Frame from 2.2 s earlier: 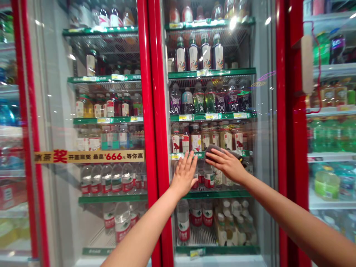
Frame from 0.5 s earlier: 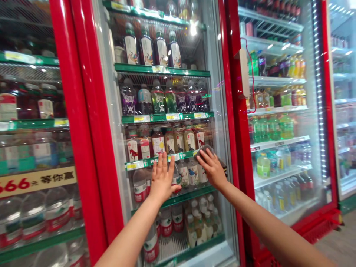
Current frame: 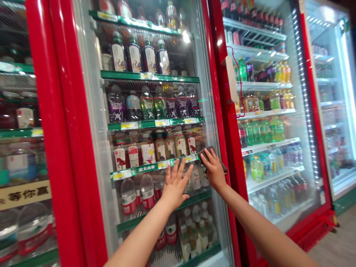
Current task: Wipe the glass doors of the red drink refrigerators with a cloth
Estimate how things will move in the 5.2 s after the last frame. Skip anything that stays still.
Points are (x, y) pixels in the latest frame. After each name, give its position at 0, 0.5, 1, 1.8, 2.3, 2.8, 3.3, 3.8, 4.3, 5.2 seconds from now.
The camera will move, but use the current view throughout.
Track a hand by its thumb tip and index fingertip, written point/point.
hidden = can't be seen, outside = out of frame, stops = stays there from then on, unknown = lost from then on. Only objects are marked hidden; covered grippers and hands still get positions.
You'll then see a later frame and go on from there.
dark gray cleaning cloth: (212, 161) (224, 156) (224, 162) (214, 176) (200, 176) (185, 178) (170, 181) (163, 183) (140, 191) (127, 200)
left hand: (189, 197)/(192, 166) (188, 196)/(196, 166) (188, 195)/(196, 166) (165, 219)/(169, 187) (161, 222)/(165, 188) (151, 228)/(149, 195) (146, 228)/(136, 197) (142, 233)/(135, 200) (112, 249)/(96, 222) (108, 266)/(91, 234)
right hand: (212, 164)/(202, 152) (225, 162)/(219, 149) (223, 169)/(218, 157) (208, 181)/(197, 175) (196, 178)/(186, 167) (180, 183)/(169, 172) (165, 186)/(153, 179) (158, 191)/(144, 185) (135, 200)/(118, 197) (111, 213)/(100, 212)

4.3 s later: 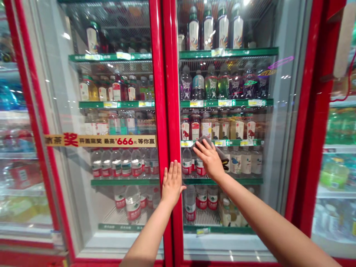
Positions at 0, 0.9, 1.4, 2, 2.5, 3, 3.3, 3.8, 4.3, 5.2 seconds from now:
dark gray cleaning cloth: (209, 152) (199, 156) (187, 158) (188, 171) (195, 191) (198, 187) (210, 178) (223, 185) (234, 184) (246, 180)
left hand: (184, 185)/(180, 164) (182, 193)/(176, 170) (182, 198)/(175, 175) (180, 198)/(172, 178) (180, 203)/(177, 183) (179, 203)/(178, 183) (177, 200)/(177, 183) (188, 192)/(193, 176) (208, 189)/(211, 166) (210, 187)/(215, 162)
right hand: (204, 157)/(193, 152) (188, 161)/(181, 158) (181, 169)/(172, 165) (182, 181)/(173, 175) (188, 199)/(180, 195) (189, 194)/(180, 188) (199, 185)/(190, 179) (216, 186)/(208, 179) (228, 186)/(220, 178) (241, 181)/(234, 173)

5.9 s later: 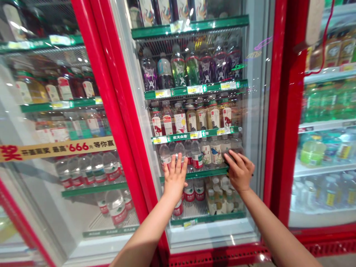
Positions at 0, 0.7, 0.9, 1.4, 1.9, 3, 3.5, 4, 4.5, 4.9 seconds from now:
dark gray cleaning cloth: (236, 162) (242, 174) (252, 158) (260, 160) (264, 166) (264, 178) (257, 182) (240, 180) (232, 195) (222, 186)
left hand: (186, 179)/(186, 159) (208, 174)/(213, 164) (207, 173)/(216, 167) (203, 174)/(216, 169) (204, 175)/(216, 172) (206, 174)/(220, 171) (211, 174)/(220, 172) (210, 176)/(219, 173) (205, 182)/(215, 177) (186, 216)/(187, 196)
right hand: (231, 166)/(224, 157) (237, 171)/(228, 160) (247, 165)/(244, 152) (253, 165)/(252, 151) (260, 169)/(259, 155) (262, 185)/(266, 170) (252, 194)/(254, 179) (237, 191)/(236, 178) (233, 205)/(225, 190) (223, 199)/(216, 185)

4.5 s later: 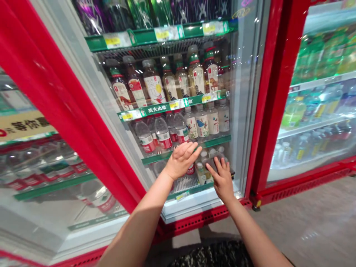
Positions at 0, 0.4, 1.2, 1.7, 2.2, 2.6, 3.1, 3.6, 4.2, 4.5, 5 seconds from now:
dark gray cleaning cloth: (219, 165) (208, 159) (198, 160) (184, 164) (173, 171) (163, 171) (155, 174) (131, 179) (146, 196) (160, 197) (164, 189)
left hand: (189, 157)/(201, 151) (173, 194)/(171, 176) (166, 198)/(170, 176) (150, 207)/(159, 189) (149, 208)/(158, 191) (138, 221)/(142, 200) (139, 221)/(143, 199) (144, 224)/(144, 205) (144, 240)/(139, 220) (145, 241)/(140, 220) (151, 231)/(147, 211)
right hand: (220, 175)/(211, 162) (210, 171)/(202, 159) (195, 170)/(180, 166) (182, 177)/(167, 173) (169, 183)/(155, 179) (157, 187)/(144, 184) (147, 190)/(135, 188) (134, 194)/(115, 197) (146, 208)/(129, 211) (156, 211)/(148, 212) (160, 205)/(149, 204)

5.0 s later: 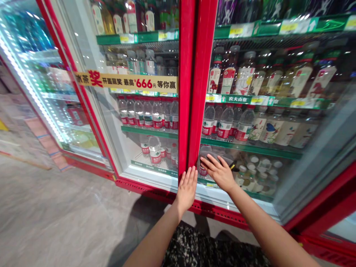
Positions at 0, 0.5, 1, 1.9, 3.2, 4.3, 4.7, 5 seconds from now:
dark gray cleaning cloth: (216, 162) (233, 162) (257, 164) (294, 176) (320, 185) (316, 189) (313, 189) (304, 196)
left hand: (193, 187)/(197, 171) (203, 183)/(209, 167) (215, 181)/(223, 166) (241, 178)/(256, 165) (261, 181)/(280, 175) (264, 187)/(282, 175) stops
right hand: (208, 172)/(201, 167) (224, 169)/(217, 163) (246, 171)/(239, 162) (284, 181)/(276, 168) (315, 194)/(322, 176) (313, 196)/(329, 185) (299, 192)/(323, 186) (291, 198)/(313, 188)

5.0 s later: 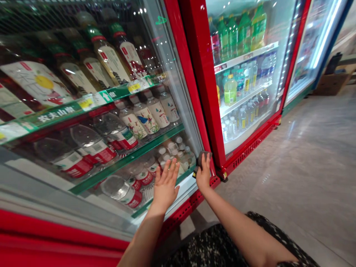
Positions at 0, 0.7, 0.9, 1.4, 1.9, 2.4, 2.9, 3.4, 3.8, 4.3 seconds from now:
dark gray cleaning cloth: (202, 162) (191, 171) (191, 167) (180, 173) (172, 180) (155, 196) (150, 205) (145, 214) (135, 222) (132, 229)
left hand: (179, 184)/(179, 163) (164, 199)/(165, 180) (152, 208)/(148, 190) (142, 210)/(146, 194) (141, 211)/(146, 194) (125, 239)/(128, 220) (114, 252)/(120, 231) (107, 263)/(105, 242) outside/(86, 252) (109, 266)/(90, 254)
right hand: (200, 169)/(201, 152) (192, 180)/(178, 169) (192, 177)/(181, 164) (182, 183)/(169, 172) (174, 187)/(158, 183) (159, 204)/(143, 206) (151, 212)/(134, 216) (146, 221)/(128, 228) (135, 232)/(112, 242) (128, 244)/(109, 253)

